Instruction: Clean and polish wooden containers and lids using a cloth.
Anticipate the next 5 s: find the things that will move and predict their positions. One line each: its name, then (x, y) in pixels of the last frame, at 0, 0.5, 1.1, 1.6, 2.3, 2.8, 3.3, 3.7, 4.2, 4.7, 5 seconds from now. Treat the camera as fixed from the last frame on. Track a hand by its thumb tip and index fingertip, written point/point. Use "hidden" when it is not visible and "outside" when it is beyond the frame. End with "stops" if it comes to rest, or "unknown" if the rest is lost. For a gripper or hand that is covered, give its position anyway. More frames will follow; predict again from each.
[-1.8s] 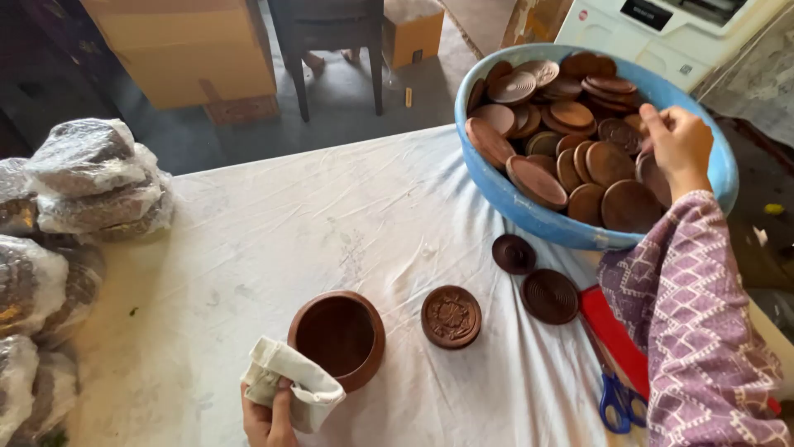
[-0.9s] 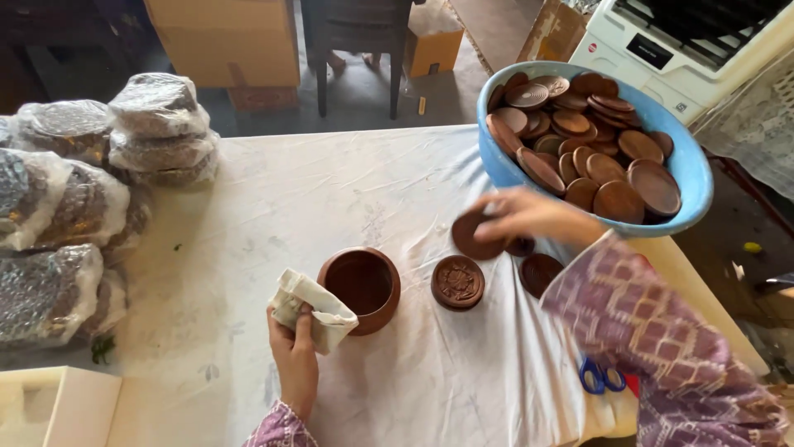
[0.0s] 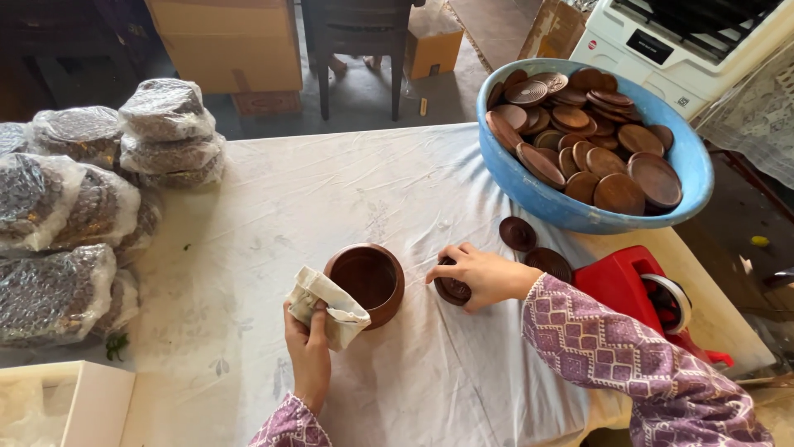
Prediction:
right hand: (471, 313)/(425, 279) (464, 310)/(428, 278) (476, 309)/(441, 264) (588, 201)/(583, 206) (633, 145)/(626, 142) (680, 158)/(692, 148) (635, 163)/(646, 138) (547, 152)/(552, 121) (577, 110)/(582, 82) (556, 158)/(548, 142) (554, 192)/(547, 184)

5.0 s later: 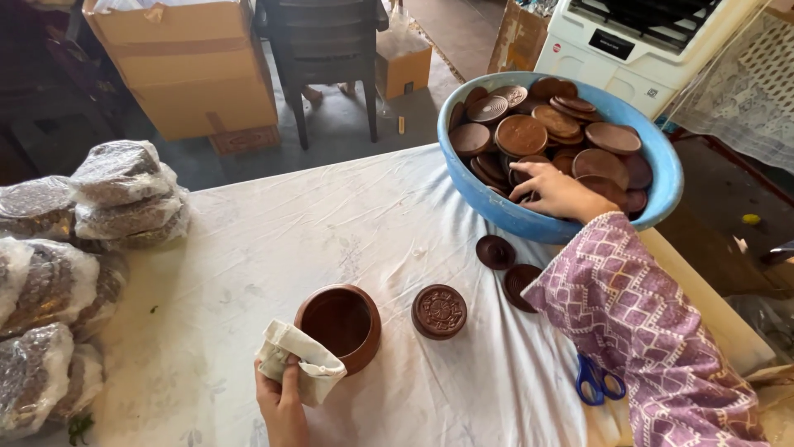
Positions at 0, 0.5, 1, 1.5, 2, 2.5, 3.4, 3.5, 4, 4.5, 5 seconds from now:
right hand: (519, 208)/(512, 201) (537, 164)/(533, 159) (532, 170)/(542, 166) (577, 153)/(601, 127) (540, 213)/(523, 209) (546, 234)/(515, 190) (588, 148)/(584, 137) (587, 151)/(578, 142) (581, 191)/(574, 184) (550, 223)/(544, 226) (542, 196)/(533, 164)

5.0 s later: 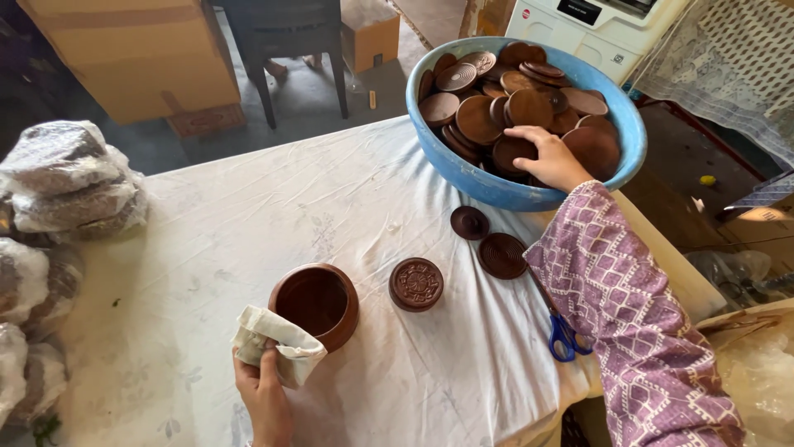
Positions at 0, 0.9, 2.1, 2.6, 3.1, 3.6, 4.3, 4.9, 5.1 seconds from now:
olive-brown round wooden lid: hidden hidden hidden hidden hidden hidden (474, 122) (504, 103) (521, 109)
reddish-brown round wooden lid: hidden hidden (490, 122) (490, 122) (490, 122) (490, 122) (493, 100) (507, 118) (514, 118)
right hand: (515, 164)/(506, 131) (499, 144)/(495, 131) (471, 163)/(470, 154) (465, 163)/(463, 147) (465, 166)/(457, 154) (460, 160)/(454, 158) (492, 106)/(502, 79) (530, 95)/(523, 90) (543, 87)/(528, 88)

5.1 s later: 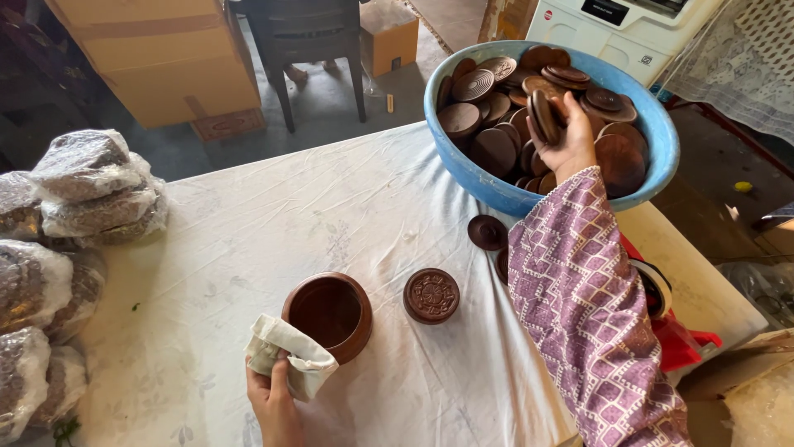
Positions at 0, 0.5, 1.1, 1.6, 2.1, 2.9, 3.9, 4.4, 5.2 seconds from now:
folded off-white cloth: (292, 355) (291, 355) (289, 355) (288, 355) (291, 351) (304, 317) (313, 292) (303, 308) (285, 325)
olive-brown round wooden lid: (543, 115) (534, 99) (570, 86) (603, 111) (568, 94) hidden (313, 345) (270, 304) (293, 302)
reddish-brown round wooden lid: (536, 125) hidden hidden (628, 98) (542, 199) stops
left hand: (281, 356)/(270, 338) (280, 355)/(268, 338) (279, 358)/(267, 338) (277, 356)/(267, 337) (280, 352)/(270, 334) (248, 324)/(294, 298) (313, 340)/(303, 313) (237, 313)/(248, 275) (268, 313)/(321, 285)
right hand: (566, 93)/(551, 93) (548, 92)/(563, 73) (594, 86)/(587, 78) (609, 96)/(592, 92) (604, 80)/(599, 74) (329, 300)/(314, 296) (343, 294)/(341, 293) (320, 317)/(328, 311) (288, 362)/(282, 307)

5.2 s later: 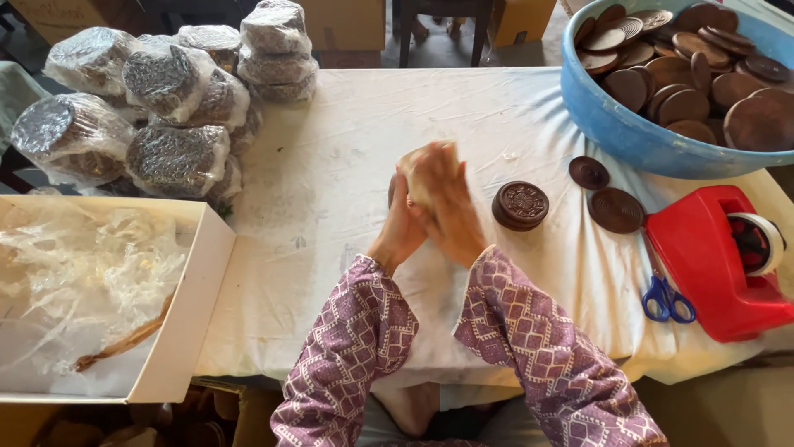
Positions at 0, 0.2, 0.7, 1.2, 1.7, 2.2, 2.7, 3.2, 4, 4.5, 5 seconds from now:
folded off-white cloth: (419, 174) (406, 182) (453, 185) (470, 166) (431, 169) (431, 163) (447, 157) (447, 195) (412, 190) (456, 168) (454, 215)
olive-brown round wooden lid: (425, 164) (431, 164) (446, 163) (425, 184) (431, 182) (437, 180) (444, 178) (416, 177) (442, 185) (460, 191) (431, 183)
left hand: (397, 175)/(441, 171) (370, 166)/(424, 150) (444, 204)/(447, 155) (420, 172)/(432, 160) (402, 181)/(457, 175) (385, 177)/(448, 169) (458, 212)/(438, 157) (419, 175)/(389, 154) (419, 186)/(438, 158) (466, 213)/(461, 171) (460, 197)/(408, 138)
right hand: (413, 205)/(421, 158) (406, 212)/(412, 163) (472, 165)/(437, 159) (451, 173)/(459, 160) (443, 190)/(445, 142) (440, 190)/(451, 136) (466, 167)/(429, 161) (447, 175)/(433, 173) (417, 208)/(424, 155) (481, 167)/(451, 157) (460, 172)/(438, 168)

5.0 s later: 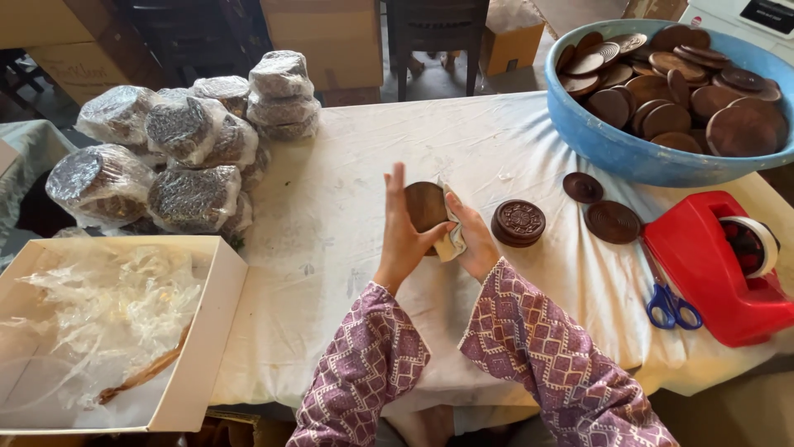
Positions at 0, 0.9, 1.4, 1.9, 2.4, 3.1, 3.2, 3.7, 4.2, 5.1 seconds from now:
folded off-white cloth: (450, 236) (453, 193) (445, 199) (455, 221) (460, 203) (446, 201) (453, 212) (444, 212) (421, 218) (444, 200)
olive-brown round wooden lid: (426, 206) (451, 234) (442, 217) (437, 212) (430, 217) (445, 216) (448, 216) (423, 206) (412, 216) (422, 213)
left hand: (453, 218)/(400, 165) (418, 211)/(468, 201) (422, 218)/(440, 188) (472, 244)/(445, 183) (414, 201)/(428, 184) (435, 225)/(447, 195) (453, 243)/(441, 183) (431, 208)/(403, 173) (392, 201)/(431, 194) (461, 244)/(429, 183)
right hand: (452, 195)/(432, 192) (456, 192)/(468, 153) (449, 224)/(448, 182) (467, 195)/(430, 190) (450, 201)/(446, 189) (462, 196)/(456, 167) (470, 206)/(440, 187) (442, 202)/(431, 206) (426, 221)/(413, 205) (442, 204)/(426, 201)

